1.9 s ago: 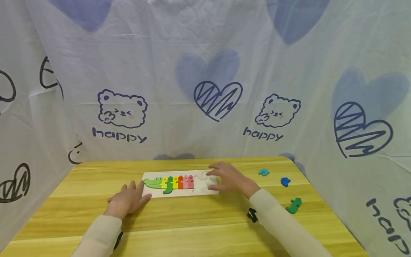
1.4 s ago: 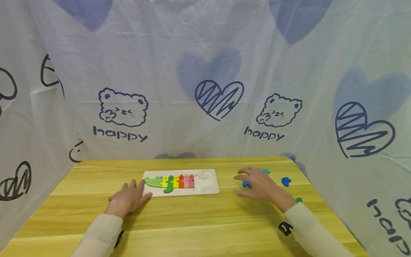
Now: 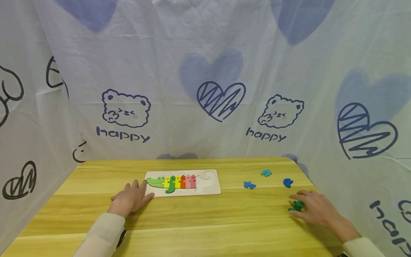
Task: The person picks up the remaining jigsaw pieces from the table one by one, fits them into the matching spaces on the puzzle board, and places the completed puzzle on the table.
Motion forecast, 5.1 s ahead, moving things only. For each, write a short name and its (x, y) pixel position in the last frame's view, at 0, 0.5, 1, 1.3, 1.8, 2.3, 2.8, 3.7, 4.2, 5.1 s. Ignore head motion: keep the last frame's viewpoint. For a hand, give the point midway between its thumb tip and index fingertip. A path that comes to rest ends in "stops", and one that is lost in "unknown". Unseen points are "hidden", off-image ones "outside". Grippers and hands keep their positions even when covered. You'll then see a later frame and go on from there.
dark green crocodile leg puzzle piece: (297, 206) (296, 208) (296, 208) (295, 206) (279, 197) (258, 192) (243, 188) (226, 185) (220, 183) (210, 183)
right hand: (283, 202) (285, 204) (285, 204) (283, 203) (269, 194) (250, 190) (236, 186) (220, 183) (215, 182) (206, 182)

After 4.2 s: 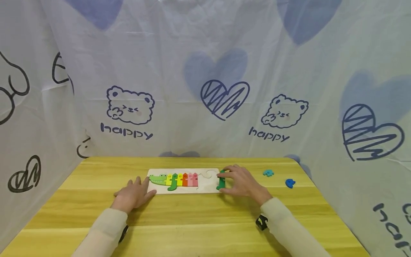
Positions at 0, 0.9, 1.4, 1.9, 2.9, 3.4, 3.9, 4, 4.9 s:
dark green crocodile leg puzzle piece: (222, 181) (213, 181) (209, 181) (204, 180) (201, 182) stops
right hand: (217, 180) (208, 180) (203, 180) (199, 179) stops

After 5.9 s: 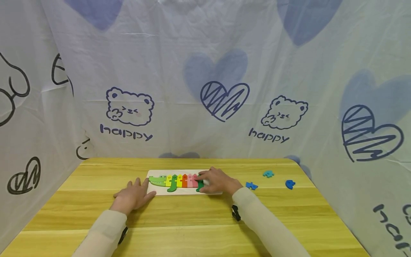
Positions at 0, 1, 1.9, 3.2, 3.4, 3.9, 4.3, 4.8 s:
right hand: (196, 182) (196, 182) (195, 181) (215, 177) (221, 178) (237, 182) (245, 184) (246, 182)

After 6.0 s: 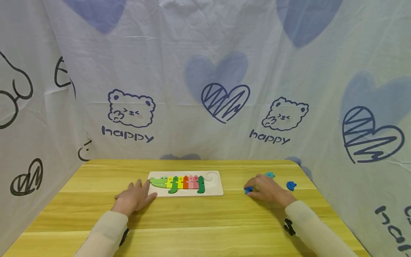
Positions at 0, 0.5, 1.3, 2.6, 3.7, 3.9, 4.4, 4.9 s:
medium blue jigsaw piece: (248, 189) (241, 185) (217, 182) (208, 183) stops
right hand: (242, 187) (235, 183) (212, 181) (204, 182) stops

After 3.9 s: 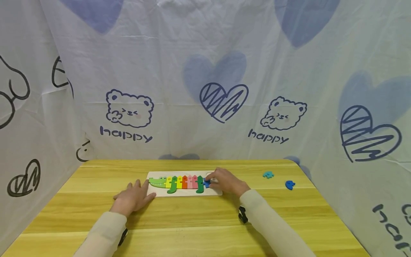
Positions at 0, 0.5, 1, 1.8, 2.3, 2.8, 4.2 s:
right hand: (205, 180) (205, 181) (204, 180) (203, 182) (205, 180) (220, 175) (262, 171)

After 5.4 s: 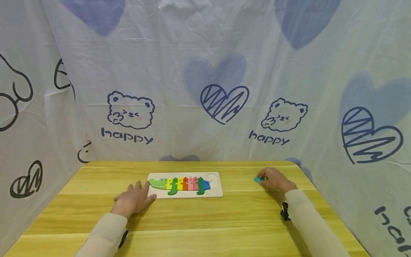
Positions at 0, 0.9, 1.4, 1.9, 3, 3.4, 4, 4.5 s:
turquoise jigsaw piece: (259, 179) (251, 181) (239, 179) (228, 180) (215, 183) stops
right hand: (253, 178) (245, 177) (234, 177) (225, 179) (211, 181) stops

